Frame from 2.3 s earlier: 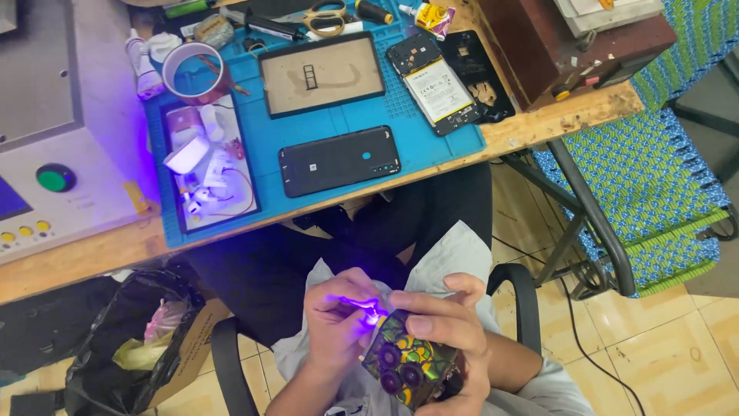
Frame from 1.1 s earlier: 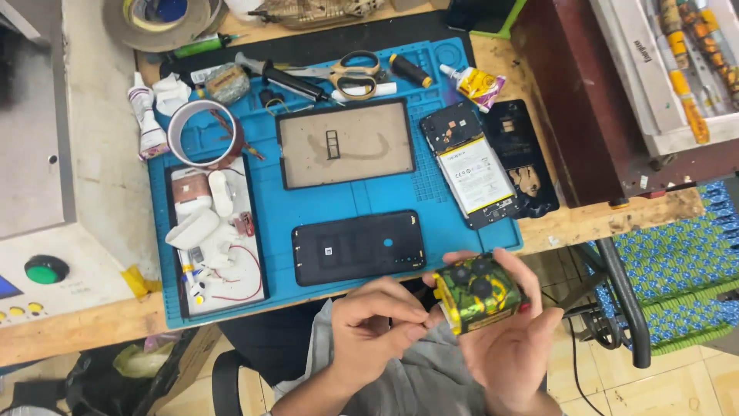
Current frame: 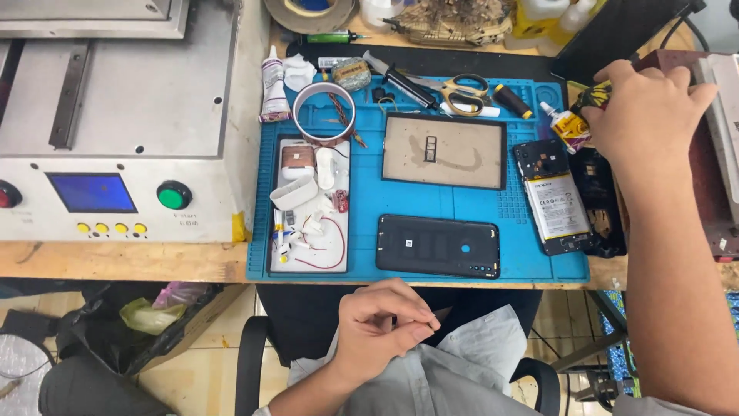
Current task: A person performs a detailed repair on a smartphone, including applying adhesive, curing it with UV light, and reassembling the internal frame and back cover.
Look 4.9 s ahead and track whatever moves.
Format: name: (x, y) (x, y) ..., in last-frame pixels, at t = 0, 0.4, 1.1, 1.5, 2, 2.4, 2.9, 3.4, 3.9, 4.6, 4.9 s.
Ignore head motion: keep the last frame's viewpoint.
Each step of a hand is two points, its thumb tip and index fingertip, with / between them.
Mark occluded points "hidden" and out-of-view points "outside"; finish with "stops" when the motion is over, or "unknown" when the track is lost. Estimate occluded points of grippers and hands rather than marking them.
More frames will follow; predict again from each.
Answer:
black phone back cover: (438, 246) (438, 246) (438, 246) (438, 246) (434, 248) (446, 240) (444, 271) (462, 276) (441, 267) (438, 270) (446, 271)
tiny phone side button: (435, 325) (449, 330) (473, 333) (487, 331) (455, 345) (450, 341) (438, 307) (481, 287) (451, 235) hidden hidden
left hand: (432, 327)/(428, 315) (446, 335)/(426, 318) (473, 331)/(441, 317) (416, 230)/(418, 210) (407, 214)/(398, 210) (411, 220)/(401, 221) (411, 299)/(408, 300) (384, 287)/(398, 262) (399, 279)/(405, 276) stops
right hand: (591, 107)/(606, 79) (530, 242)/(521, 231) (485, 331)/(478, 328) (495, 326)/(486, 325) (468, 334)/(455, 341) (468, 323)/(456, 329) (449, 312)/(441, 309) (485, 285)/(474, 294) (459, 237)/(453, 235) (438, 237)/(433, 231) (434, 238)/(429, 235)

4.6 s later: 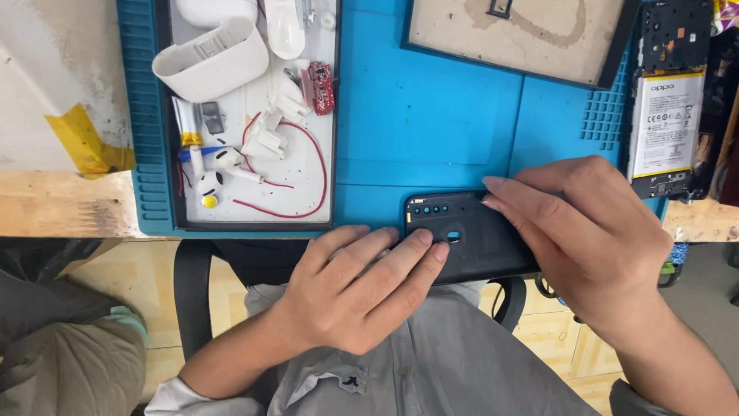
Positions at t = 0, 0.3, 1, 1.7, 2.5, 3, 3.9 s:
right hand: (496, 194)/(492, 185) (485, 191)/(481, 189) (483, 188)/(486, 199) (490, 193)/(488, 185) (485, 190)/(490, 181) (485, 197)/(493, 184) (499, 201)/(506, 197)

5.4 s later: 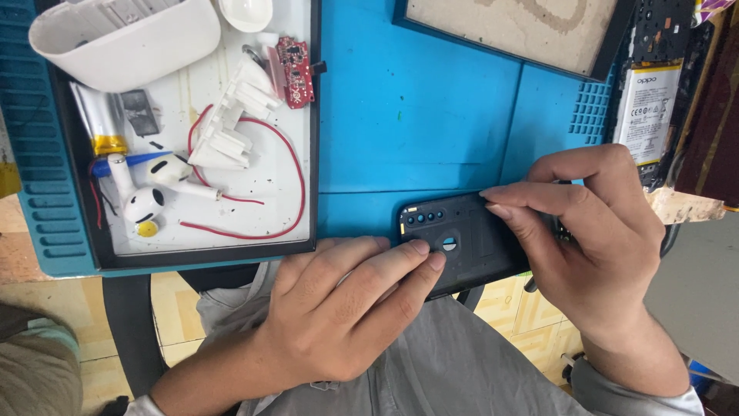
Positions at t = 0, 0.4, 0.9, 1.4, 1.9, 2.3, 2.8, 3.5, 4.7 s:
black phone back cover: (485, 242) (480, 244) (481, 242) (478, 243) (478, 244) (481, 242) (482, 243) (485, 254) (502, 237)
left hand: (426, 269)/(436, 260) (426, 268)/(434, 264) (424, 270)/(434, 260) (420, 273)/(433, 263) (415, 274)/(433, 262) (421, 273)/(434, 260) (424, 269)/(433, 261) (425, 288)/(445, 275) (428, 267)/(460, 252)
right hand: (501, 201)/(500, 191) (478, 202)/(484, 197) (475, 198)/(481, 187) (481, 190)/(485, 193) (475, 189)/(477, 194) (473, 197)/(483, 185) (477, 193)/(483, 184) (504, 210)/(503, 202) (530, 197)/(524, 183)

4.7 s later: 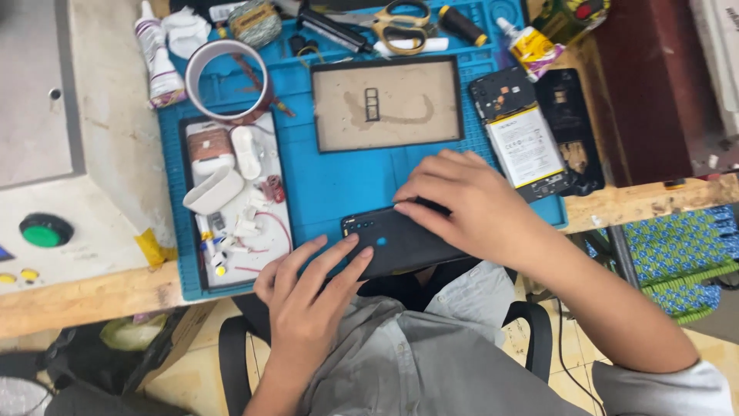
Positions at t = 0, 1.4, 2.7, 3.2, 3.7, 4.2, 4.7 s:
left hand: (359, 266)/(369, 250) (337, 273)/(359, 256) (341, 273)/(359, 257) (348, 272)/(362, 261) (369, 332)/(379, 320) (418, 273)/(415, 263) (418, 277)/(415, 259)
right hand: (400, 208)/(398, 202) (388, 206)/(371, 195) (382, 209)/(368, 195) (384, 202)/(368, 192) (480, 128)/(468, 112) (443, 347)/(376, 326) (527, 164)/(560, 111)

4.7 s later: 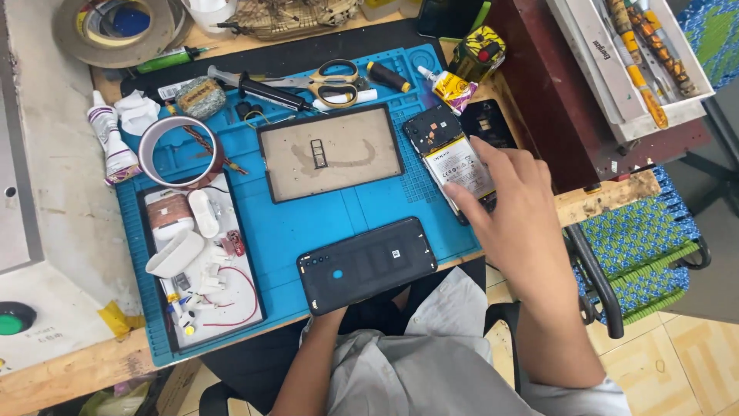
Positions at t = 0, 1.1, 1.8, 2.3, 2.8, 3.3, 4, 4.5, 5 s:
black phone back cover: (367, 266) (367, 266) (367, 266) (367, 266) (367, 266) (367, 266) (367, 266) (353, 270) (348, 270)
opened phone with exposed battery: (451, 164) (527, 335) (450, 348) (448, 364) (435, 369) (457, 326) (486, 280) (490, 273) (483, 299)
left hand: (396, 303)/(392, 286) (406, 360)/(413, 356) (432, 368)/(427, 340) (425, 383)/(423, 347) (411, 383)/(412, 349) (406, 379)/(388, 310) (339, 324)/(335, 234) (322, 324)/(319, 243) (318, 324)/(314, 247)
right hand: (452, 192)/(471, 142) (584, 370)/(460, 309) (467, 408)/(465, 317) (497, 364)/(432, 351) (478, 376)/(419, 362) (485, 366)/(445, 333) (519, 321)/(476, 283) (522, 317)/(481, 279) (523, 345)/(477, 304)

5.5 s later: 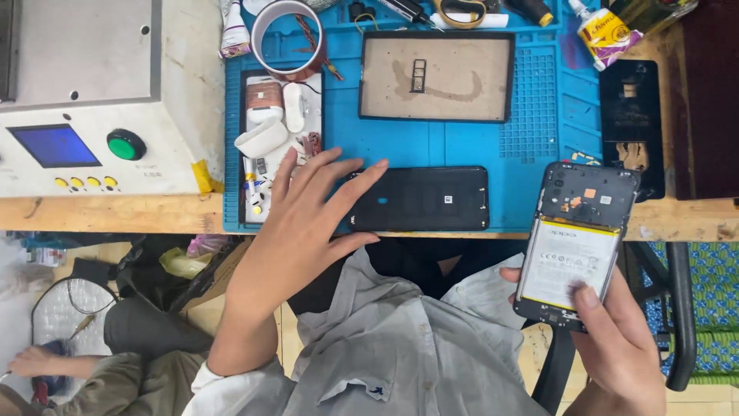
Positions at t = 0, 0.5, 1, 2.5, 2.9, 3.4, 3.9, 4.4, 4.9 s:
black phone back cover: (416, 199) (412, 200) (398, 203) (395, 210) (398, 208) (396, 211) (383, 209) (387, 189) (405, 183)
opened phone with exposed battery: (575, 246) (572, 207) (560, 175) (544, 172) (541, 172) (533, 171) stops
left hand: (377, 237)/(383, 167) (364, 237)/(386, 161) (345, 222)/(384, 152) (326, 166)/(385, 161) (333, 172)/(392, 156) (331, 178)/(389, 159) (326, 172)/(397, 153) (337, 167)/(389, 140) (312, 179)/(385, 126)
right hand: (582, 287)/(560, 236) (580, 247)/(572, 203) (564, 212)/(570, 180) (555, 205)/(591, 160) (545, 199)/(578, 158) (490, 162)/(507, 129) (627, 105)/(650, 65) outside unknown

